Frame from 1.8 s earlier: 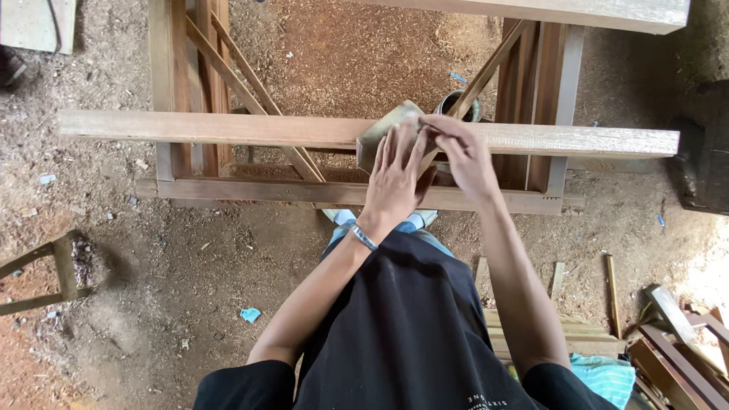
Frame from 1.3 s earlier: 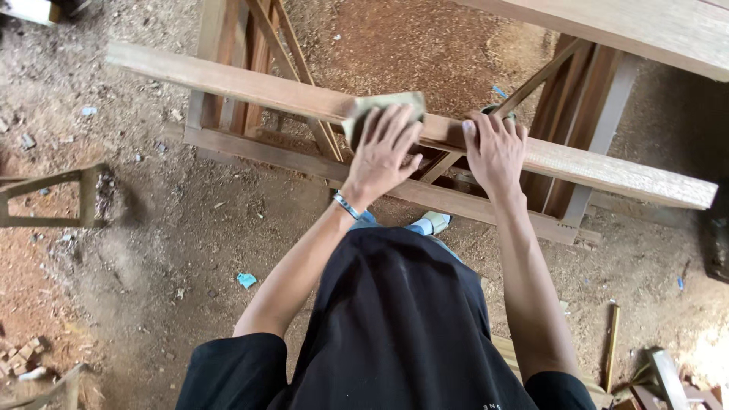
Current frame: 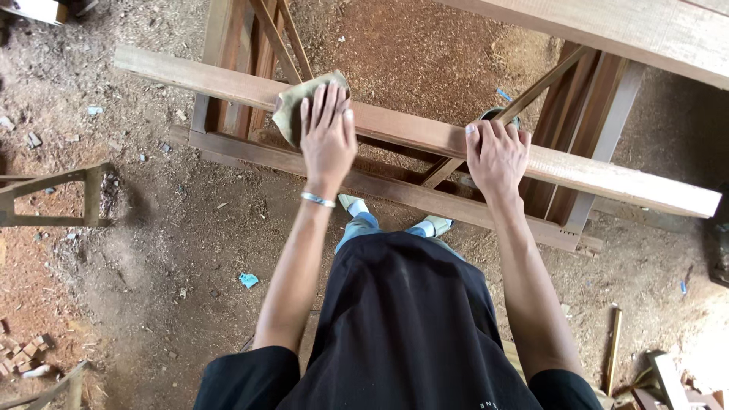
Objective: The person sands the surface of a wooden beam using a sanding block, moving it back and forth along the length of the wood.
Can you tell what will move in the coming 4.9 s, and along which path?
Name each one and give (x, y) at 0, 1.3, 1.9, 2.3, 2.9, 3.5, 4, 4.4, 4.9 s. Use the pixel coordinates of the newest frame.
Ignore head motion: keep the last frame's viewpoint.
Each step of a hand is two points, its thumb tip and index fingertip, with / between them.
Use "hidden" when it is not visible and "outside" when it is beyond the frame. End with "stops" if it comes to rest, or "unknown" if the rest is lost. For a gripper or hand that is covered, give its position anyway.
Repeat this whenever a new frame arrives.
olive-green sandpaper block: (310, 108) (334, 114) (337, 117) (343, 125) (368, 110) (366, 110) (347, 107) (336, 107) (322, 102)
left hand: (349, 112)/(345, 84) (372, 129)/(367, 101) (376, 132)/(371, 102) (394, 147)/(384, 113) (414, 131)/(416, 101) (407, 136)/(412, 107) (391, 116)/(376, 81) (368, 113)/(361, 81) (369, 111)/(337, 71)

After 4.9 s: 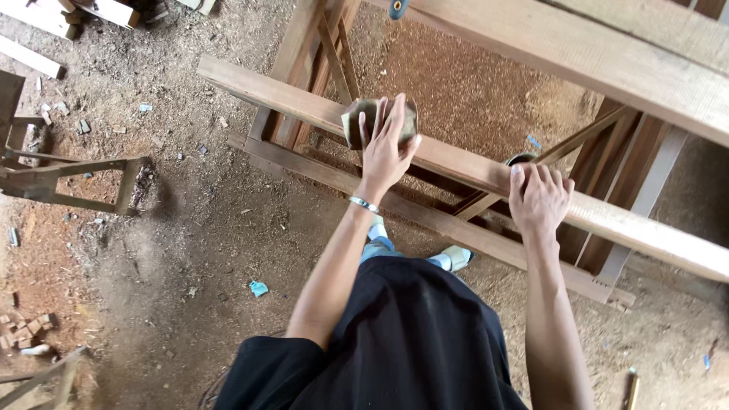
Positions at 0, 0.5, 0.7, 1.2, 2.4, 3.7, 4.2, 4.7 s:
olive-green sandpaper block: (379, 123) (375, 122) (381, 125) (379, 126) (365, 120) (392, 142) (391, 132) (366, 122)
left hand: (420, 136)/(399, 97) (414, 131)/(386, 92) (421, 137)/(394, 99) (419, 136)/(388, 98) (394, 146)/(398, 124) (414, 165)/(420, 144) (417, 150)/(421, 132) (391, 144)/(395, 123)
right hand: (518, 167)/(524, 172) (521, 168)/(525, 177) (522, 168)/(525, 174) (525, 167)/(526, 173) (513, 171)/(525, 172) (521, 169)/(532, 177) (528, 166)/(534, 173) (417, 241)/(402, 234)

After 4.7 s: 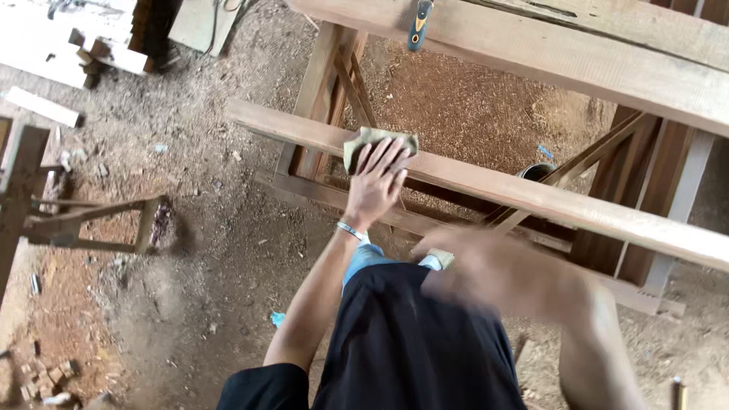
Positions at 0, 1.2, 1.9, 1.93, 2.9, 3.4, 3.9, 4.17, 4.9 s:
olive-green sandpaper block: (379, 151) (330, 144) (290, 130) (294, 130) (256, 122) (256, 124) (253, 126) (233, 113) (259, 116)
left hand: (405, 171)/(408, 151) (350, 168)/(356, 147) (323, 144)/(321, 122) (327, 145)/(325, 123) (283, 135)/(283, 113) (281, 138)/(282, 118) (276, 145)/(277, 123) (266, 120)/(260, 99) (289, 128)/(285, 105)
right hand: (447, 274)/(430, 266) (429, 161)/(429, 153) (421, 141)/(424, 137) (422, 141)/(425, 137) (427, 143)/(435, 154) (429, 144)/(436, 155) (432, 138)/(439, 155) (436, 139)/(439, 157) (435, 144)/(439, 161)

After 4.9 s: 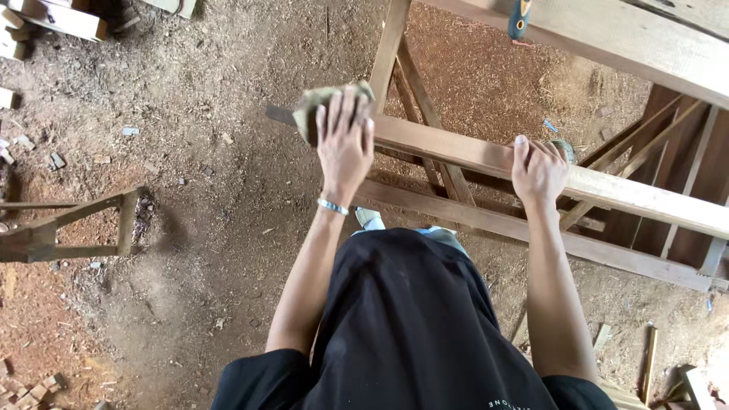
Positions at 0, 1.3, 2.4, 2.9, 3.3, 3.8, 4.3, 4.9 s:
olive-green sandpaper block: (333, 112) (350, 122) (354, 112) (308, 111) (299, 112) (320, 121) (344, 129) (341, 129)
left hand: (369, 124)/(365, 97) (376, 139)/(374, 112) (387, 125)/(382, 98) (341, 123)/(336, 96) (332, 122)/(327, 98) (352, 137)/(350, 110) (369, 146)/(373, 121) (368, 146)/(371, 121)

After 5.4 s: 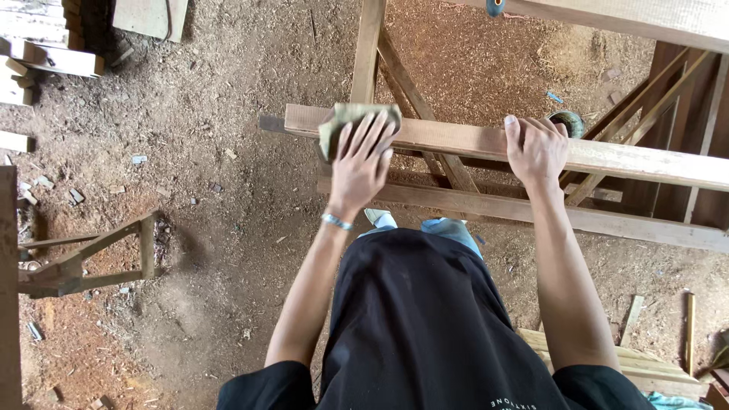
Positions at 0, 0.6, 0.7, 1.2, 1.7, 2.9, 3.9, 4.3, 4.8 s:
olive-green sandpaper block: (358, 130) (343, 123) (325, 127) (328, 125) (315, 116) (330, 138) (363, 125) (315, 114) (297, 114)
left hand: (381, 143)/(381, 116) (373, 141)/(372, 114) (355, 144)/(354, 117) (362, 143)/(359, 115) (351, 129)/(343, 101) (355, 148)/(353, 123) (386, 138)/(385, 111) (355, 121)/(351, 97) (338, 124)/(333, 96)
right hand: (512, 115)/(512, 133) (515, 113)/(514, 130) (514, 114)/(513, 130) (514, 116)/(514, 131) (513, 115)/(514, 135) (391, 154)/(412, 125) (405, 147)/(426, 120) (411, 145)/(432, 117) (411, 145)/(433, 117)

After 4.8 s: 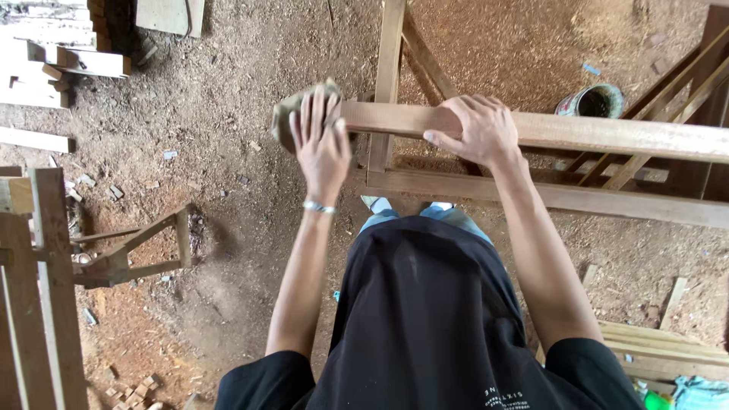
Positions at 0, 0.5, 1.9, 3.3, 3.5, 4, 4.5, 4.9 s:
olive-green sandpaper block: (306, 115) (309, 121) (335, 123) (402, 128) (421, 134) (455, 132) (468, 126) (441, 121)
left hand: (347, 121)/(342, 94) (349, 132)/(345, 105) (369, 133)/(362, 104) (408, 145)/(411, 122) (406, 148)/(415, 123) (381, 128)/(380, 105) (381, 133)/(379, 111) (371, 127)/(373, 112)
right hand: (424, 137)/(447, 105) (428, 137)/(450, 108) (431, 135)/(452, 108) (437, 148)/(433, 136) (451, 151)/(450, 143) (409, 157)/(438, 115) (440, 148)/(442, 115) (415, 138)/(416, 106)

